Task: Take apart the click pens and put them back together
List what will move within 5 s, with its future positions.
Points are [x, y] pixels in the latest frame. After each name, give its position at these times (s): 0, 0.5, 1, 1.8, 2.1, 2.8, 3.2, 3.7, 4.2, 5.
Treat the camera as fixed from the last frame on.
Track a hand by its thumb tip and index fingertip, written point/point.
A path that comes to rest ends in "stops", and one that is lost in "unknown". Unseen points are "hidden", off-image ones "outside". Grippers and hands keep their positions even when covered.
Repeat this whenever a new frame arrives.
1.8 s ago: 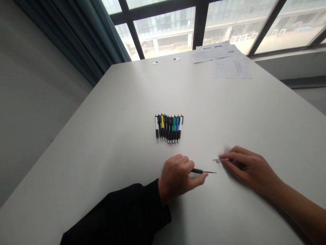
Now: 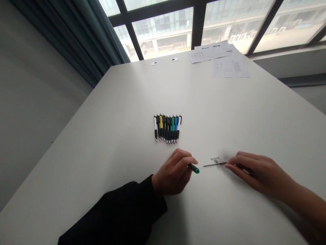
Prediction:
green click pen with black grip: [191, 166] [190, 161] [190, 159] [183, 164] [183, 164] [183, 164] [181, 164] [185, 175] [190, 184] [189, 181]
thin ink refill: [214, 165] [214, 165] [214, 165] [214, 165] [214, 165] [214, 166] [217, 167] [236, 164] [236, 173] [229, 168]
left hand: [189, 168]/[198, 166] [187, 164]/[195, 155] [189, 162]/[190, 159] [159, 152]/[158, 152] [153, 150]/[153, 152] [157, 153]/[156, 153] [178, 168]/[178, 162] [181, 175]/[185, 183] [183, 181]/[186, 191] [184, 178]/[186, 188]
right hand: [230, 168]/[229, 170] [231, 166]/[230, 167] [229, 166]/[228, 165] [230, 166]/[226, 165] [229, 167]/[226, 165] [229, 168]/[227, 168] [232, 173]/[239, 176] [254, 166]/[254, 167] [250, 160]/[247, 164] [242, 160]/[243, 166]

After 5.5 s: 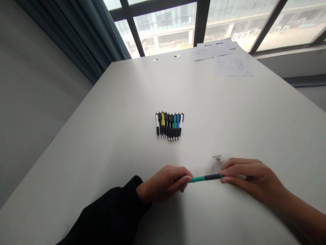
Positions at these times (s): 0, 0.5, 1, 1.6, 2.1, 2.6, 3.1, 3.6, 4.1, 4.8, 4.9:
green click pen with black grip: [197, 179] [196, 179] [197, 178] [194, 174] [189, 166] [191, 170] stops
small metal pen spring: [217, 156] [217, 156] [217, 156] [217, 156] [223, 156] [223, 164] [220, 168] hidden hidden hidden hidden
silver cone pen tip: [218, 159] [218, 159] [218, 159] [218, 159] [218, 159] [218, 159] [218, 159] [218, 159] [218, 159] [219, 168] [218, 169]
left hand: [191, 179]/[191, 188] [191, 178]/[191, 186] [193, 181]/[194, 186] [190, 177]/[189, 184] [184, 170]/[185, 171] [185, 173]/[187, 174] [186, 175]/[188, 175] stops
right hand: [221, 179]/[222, 182] [226, 175]/[225, 178] [223, 173]/[223, 177] [228, 159]/[222, 154] [231, 157]/[227, 158] [231, 166]/[225, 166] [228, 170]/[221, 170] [222, 175]/[216, 174] [222, 168]/[216, 159] [222, 171]/[218, 170] [222, 172]/[218, 170]

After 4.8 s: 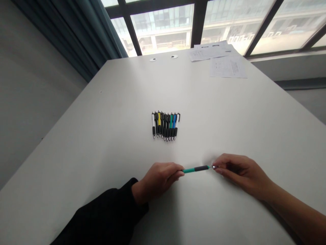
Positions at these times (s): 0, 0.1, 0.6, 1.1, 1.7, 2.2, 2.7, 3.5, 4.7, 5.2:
green click pen with black grip: [187, 171] [187, 171] [190, 174] [191, 175] [191, 175] [191, 174] [201, 154] [202, 153] [222, 125] [222, 126]
silver cone pen tip: [214, 167] [213, 167] [214, 172] [215, 172] [215, 173] [214, 177] hidden hidden hidden hidden
white click pen with black grip: [177, 126] [177, 126] [177, 126] [177, 126] [177, 126] [177, 126] [177, 126] [177, 126] [179, 124] [194, 132]
left hand: [183, 175]/[184, 174] [183, 175]/[184, 174] [185, 177]/[185, 176] [186, 178]/[186, 177] [186, 178]/[186, 177] [186, 180]/[187, 173] [205, 144]/[198, 126] [208, 153]/[196, 129] [178, 136]/[175, 134] [183, 139]/[183, 138]
right hand: [217, 169]/[213, 168] [216, 170]/[212, 169] [213, 175]/[210, 172] [214, 177]/[212, 175] [214, 174]/[221, 183] [210, 172]/[226, 193] [206, 172]/[198, 185] [206, 168]/[204, 176] [230, 140]/[235, 150] [225, 147]/[226, 147]

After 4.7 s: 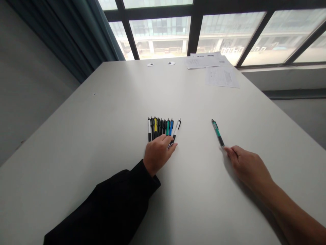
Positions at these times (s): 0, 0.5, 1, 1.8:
white click pen with black grip: [176, 131] [191, 141] [195, 166] [196, 164]
left hand: [175, 144]/[172, 141] [180, 147]/[180, 146] [177, 172]/[174, 169] [175, 163]/[173, 167]
right hand: [225, 149]/[231, 158] [222, 157]/[222, 156] [219, 170]/[215, 167] [220, 165]/[217, 168]

